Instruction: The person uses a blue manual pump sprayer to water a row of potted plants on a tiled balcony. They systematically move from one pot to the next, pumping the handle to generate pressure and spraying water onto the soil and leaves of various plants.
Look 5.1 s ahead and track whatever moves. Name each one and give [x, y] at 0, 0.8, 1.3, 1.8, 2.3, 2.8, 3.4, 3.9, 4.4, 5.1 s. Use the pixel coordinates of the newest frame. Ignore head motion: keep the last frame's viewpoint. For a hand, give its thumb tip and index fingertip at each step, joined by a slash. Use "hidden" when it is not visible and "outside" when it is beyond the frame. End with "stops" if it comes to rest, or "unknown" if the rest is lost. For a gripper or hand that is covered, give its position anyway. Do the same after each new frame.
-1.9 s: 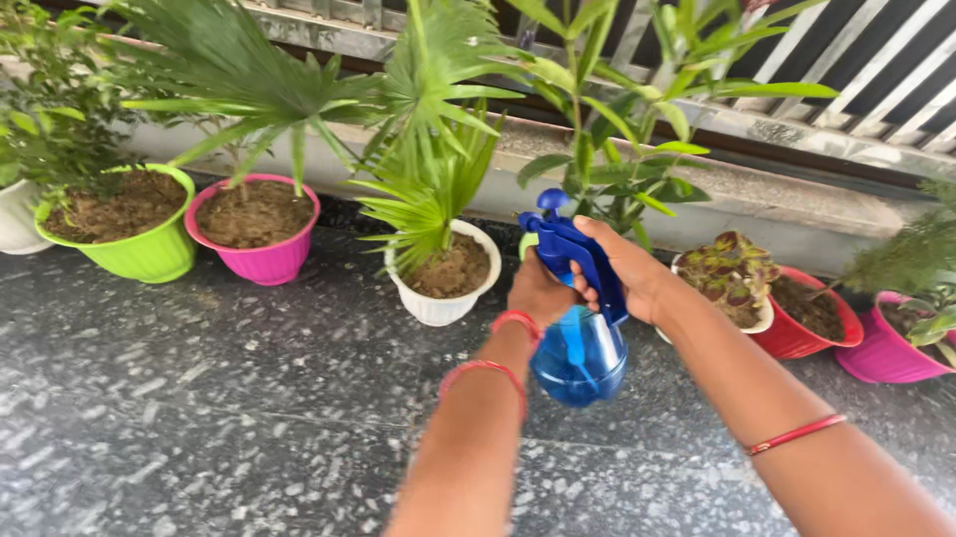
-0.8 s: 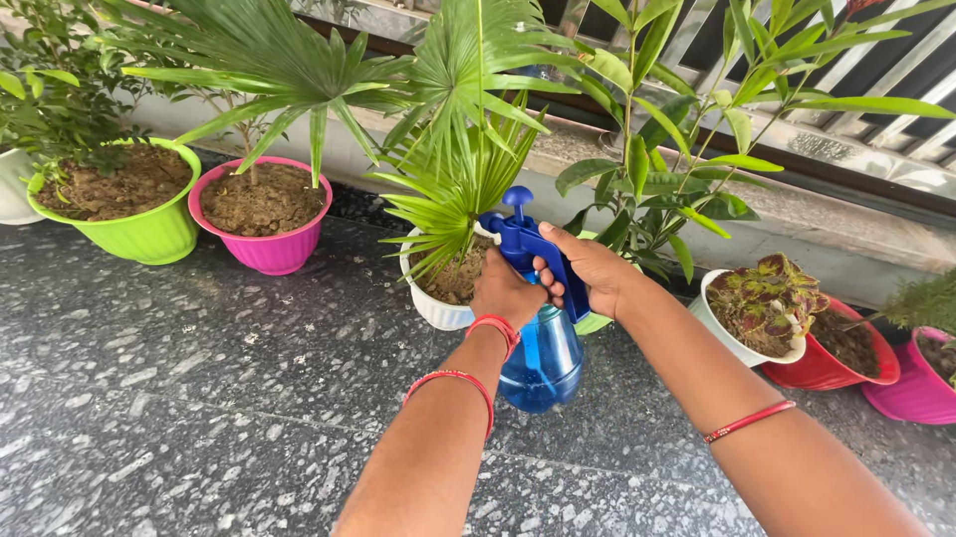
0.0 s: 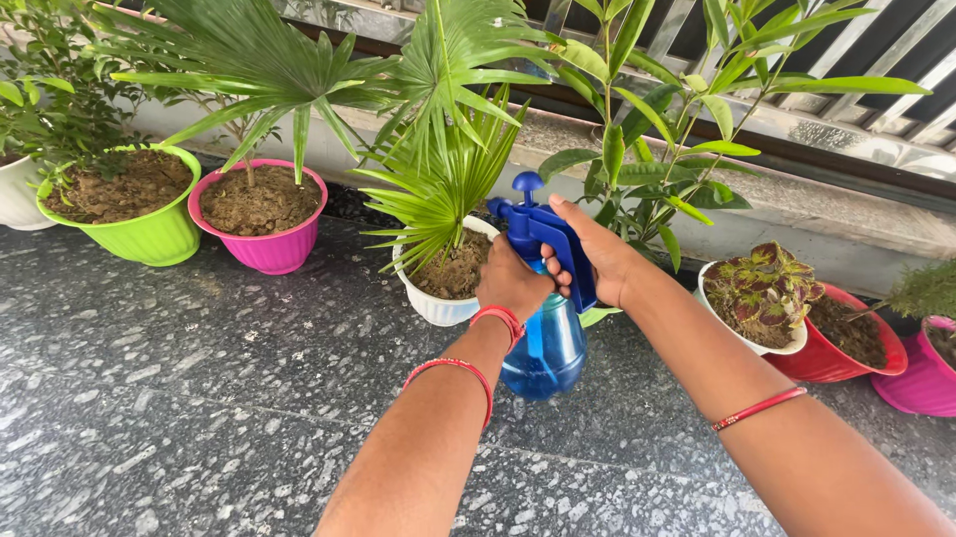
blue pump sprayer: [538, 295] [542, 292] [546, 282] [567, 268] [586, 241] [577, 186] [514, 172] [463, 195] [444, 197] [387, 216]
left hand: [554, 281]/[519, 245] [558, 276]/[521, 231] [559, 270]/[525, 219] [588, 260]/[544, 201] [601, 246]/[531, 160] [609, 252]/[503, 145] [552, 198]/[447, 127] [503, 204]/[402, 149] [484, 209]/[375, 152] [427, 225]/[318, 181]
right hand: [558, 198]/[552, 254] [559, 198]/[554, 243] [566, 188]/[559, 235] [592, 168]/[577, 223] [613, 152]/[593, 193] [634, 86]/[604, 137] [554, 54]/[524, 117] [471, 103]/[456, 148] [433, 100]/[422, 153] [364, 125]/[358, 172]

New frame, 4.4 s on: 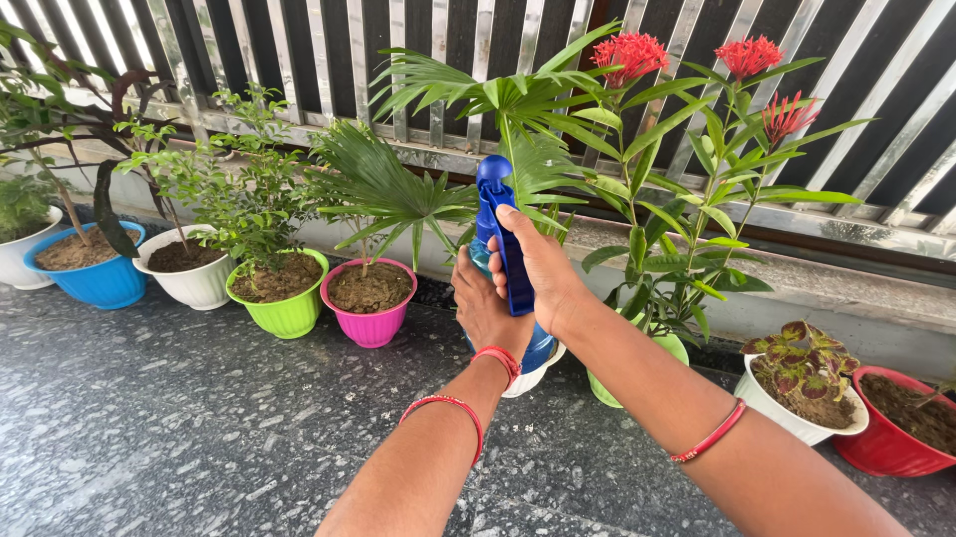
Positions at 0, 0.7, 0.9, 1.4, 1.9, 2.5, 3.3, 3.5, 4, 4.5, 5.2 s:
blue pump sprayer: [508, 274] [467, 289] [456, 291] [443, 295] [482, 297] [554, 309] [628, 353] [668, 346] [719, 310] [725, 268] [763, 225]
left hand: [536, 285]/[461, 246] [494, 298]/[421, 265] [482, 301]/[412, 266] [474, 302]/[402, 268] [511, 304]/[440, 271] [584, 313]/[508, 281] [658, 356]/[573, 321] [699, 367]/[618, 308] [743, 364]/[658, 288] [743, 359]/[662, 270] [732, 304]/[635, 273]
right hand: [503, 214]/[495, 246] [458, 229]/[451, 258] [449, 224]/[443, 259] [445, 234]/[436, 260] [482, 233]/[474, 262] [550, 241]/[542, 272] [609, 273]/[604, 308] [679, 266]/[665, 302] [781, 218]/[749, 260] [790, 193]/[759, 227] [906, 138]/[848, 185]

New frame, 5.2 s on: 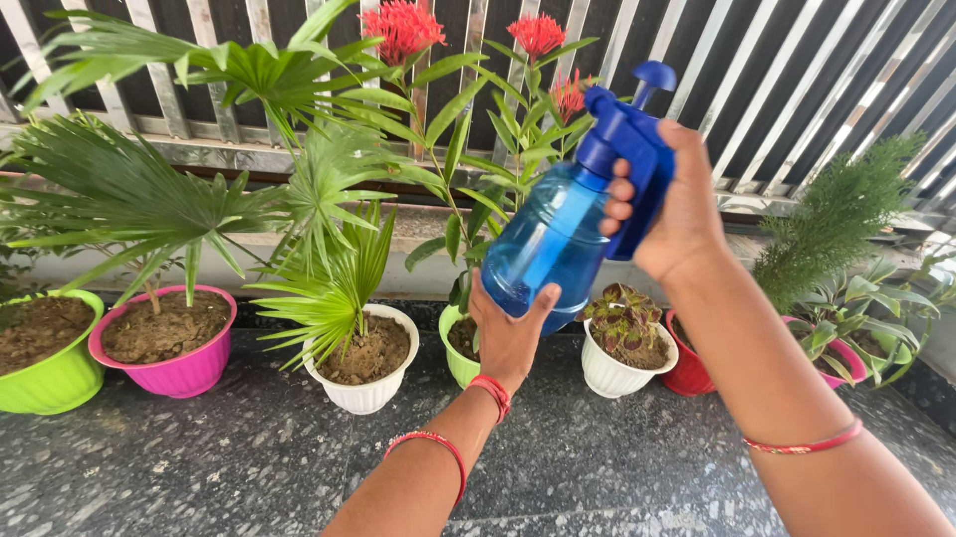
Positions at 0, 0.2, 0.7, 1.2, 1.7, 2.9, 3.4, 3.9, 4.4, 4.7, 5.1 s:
blue pump sprayer: [571, 213] [585, 224] [555, 217] [506, 224] [451, 236] [524, 258] [568, 260] [559, 265] [525, 259] [497, 261] [467, 267]
left hand: [557, 292]/[472, 270] [521, 279]/[482, 278] [482, 271]/[462, 272] [425, 268]/[421, 277] [370, 285]/[381, 291] [445, 295]/[456, 307] [490, 297]/[490, 299] [486, 300]/[485, 303] [451, 291]/[459, 306] [427, 295]/[434, 312] [398, 302]/[403, 321]
right hand: [665, 127]/[629, 171] [687, 142]/[656, 176] [664, 139]/[626, 181] [592, 140]/[561, 191] [504, 145]/[479, 198] [583, 182]/[562, 220] [648, 179]/[617, 220] [634, 173]/[605, 218] [588, 178]/[567, 214] [552, 180]/[533, 216] [515, 179]/[495, 223]

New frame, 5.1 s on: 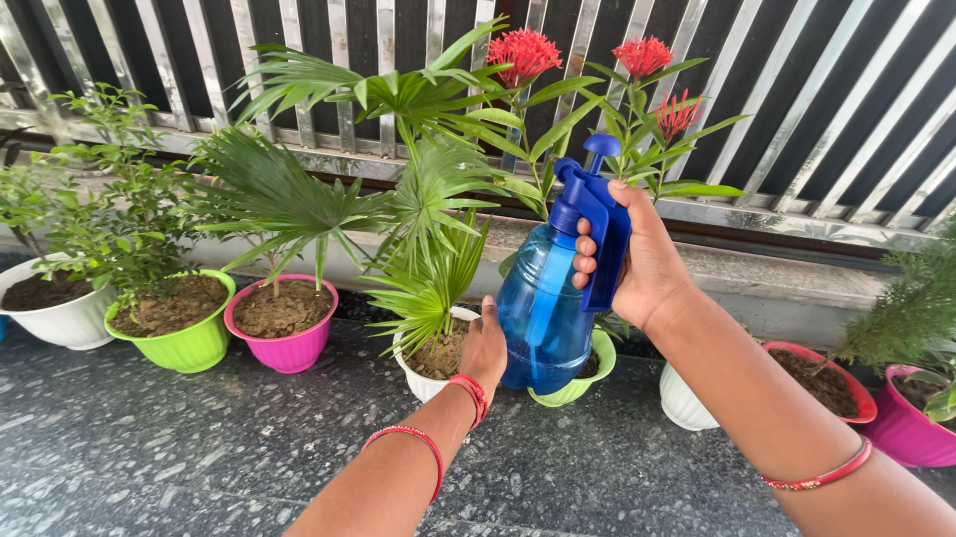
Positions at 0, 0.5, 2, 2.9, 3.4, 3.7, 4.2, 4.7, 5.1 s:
blue pump sprayer: [556, 268] [530, 273] [629, 308] [630, 312] [634, 313] [653, 301] [660, 320] [664, 345] [669, 334]
left hand: [486, 298]/[486, 317] [466, 299]/[460, 314] [565, 329]/[558, 349] [570, 337]/[563, 357] [574, 336]/[566, 355] [593, 325]/[577, 336] [615, 341]/[584, 353] [615, 357]/[593, 373] [619, 354]/[602, 369]
right hand: [616, 184]/[591, 226] [583, 184]/[560, 229] [674, 228]/[658, 265] [670, 242]/[657, 268] [673, 243]/[662, 268] [715, 223]/[693, 260] [717, 237]/[698, 275] [711, 259]/[695, 298] [709, 256]/[697, 290]

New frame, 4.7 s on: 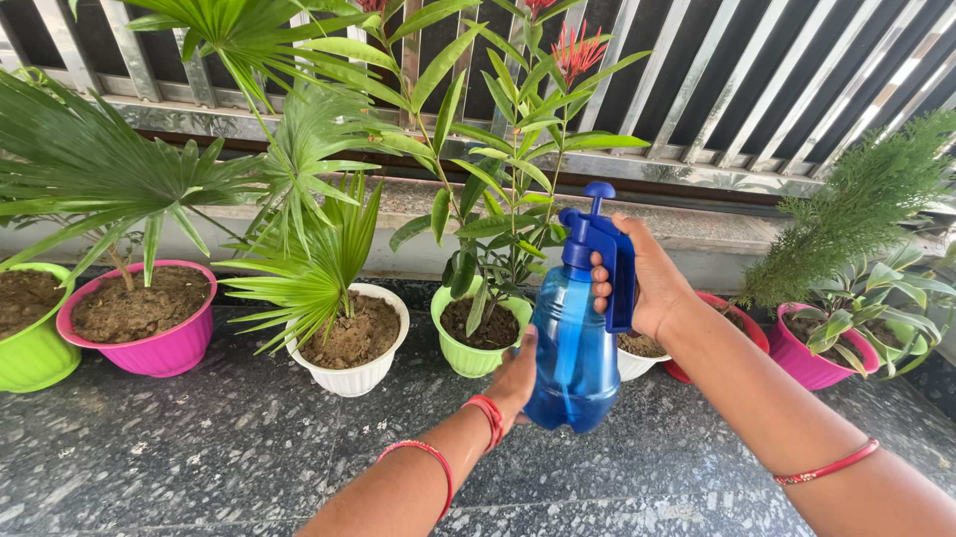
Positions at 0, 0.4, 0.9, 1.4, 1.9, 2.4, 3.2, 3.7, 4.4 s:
blue pump sprayer: [577, 310] [580, 299] [566, 284] [548, 315] [513, 285] [488, 286] [519, 326] [548, 325] [552, 330]
left hand: [530, 327]/[512, 345] [533, 324]/[520, 339] [514, 312]/[509, 329] [500, 339]/[505, 364] [466, 315]/[469, 338] [440, 316]/[442, 331] [470, 350]/[486, 368] [499, 348]/[510, 364] [545, 309]/[507, 290]
right hand: [616, 217]/[603, 260] [613, 214]/[603, 251] [601, 204]/[592, 239] [559, 234]/[555, 267] [527, 216]/[524, 249] [497, 211]/[493, 249] [510, 247]/[509, 284] [544, 256]/[543, 286] [545, 256]/[544, 294]

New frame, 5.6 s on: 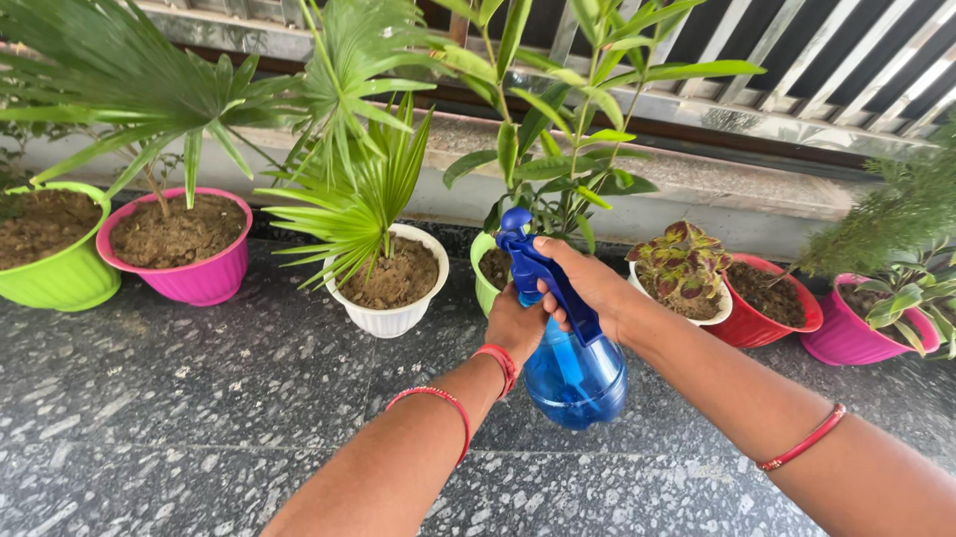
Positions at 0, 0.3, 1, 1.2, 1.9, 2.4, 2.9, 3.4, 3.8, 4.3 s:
blue pump sprayer: [556, 324] [540, 325] [576, 321] [577, 320] [668, 325] [637, 337] [674, 298] [673, 220] [656, 189] [666, 200]
left hand: [551, 298]/[545, 290] [525, 301]/[523, 290] [579, 296]/[548, 284] [582, 298]/[553, 285] [651, 300]/[639, 285] [629, 307]/[612, 297] [665, 275]/[643, 245] [649, 195]/[600, 185] [541, 217]/[546, 246] [559, 228]/[555, 259]
right hand: [539, 242]/[546, 287] [516, 256]/[521, 289] [570, 250]/[570, 287] [583, 244]/[578, 290] [689, 250]/[673, 296] [668, 269]/[650, 305] [708, 240]/[689, 276] [741, 136]/[714, 179] [817, 71]/[756, 138] [816, 87]/[759, 149]

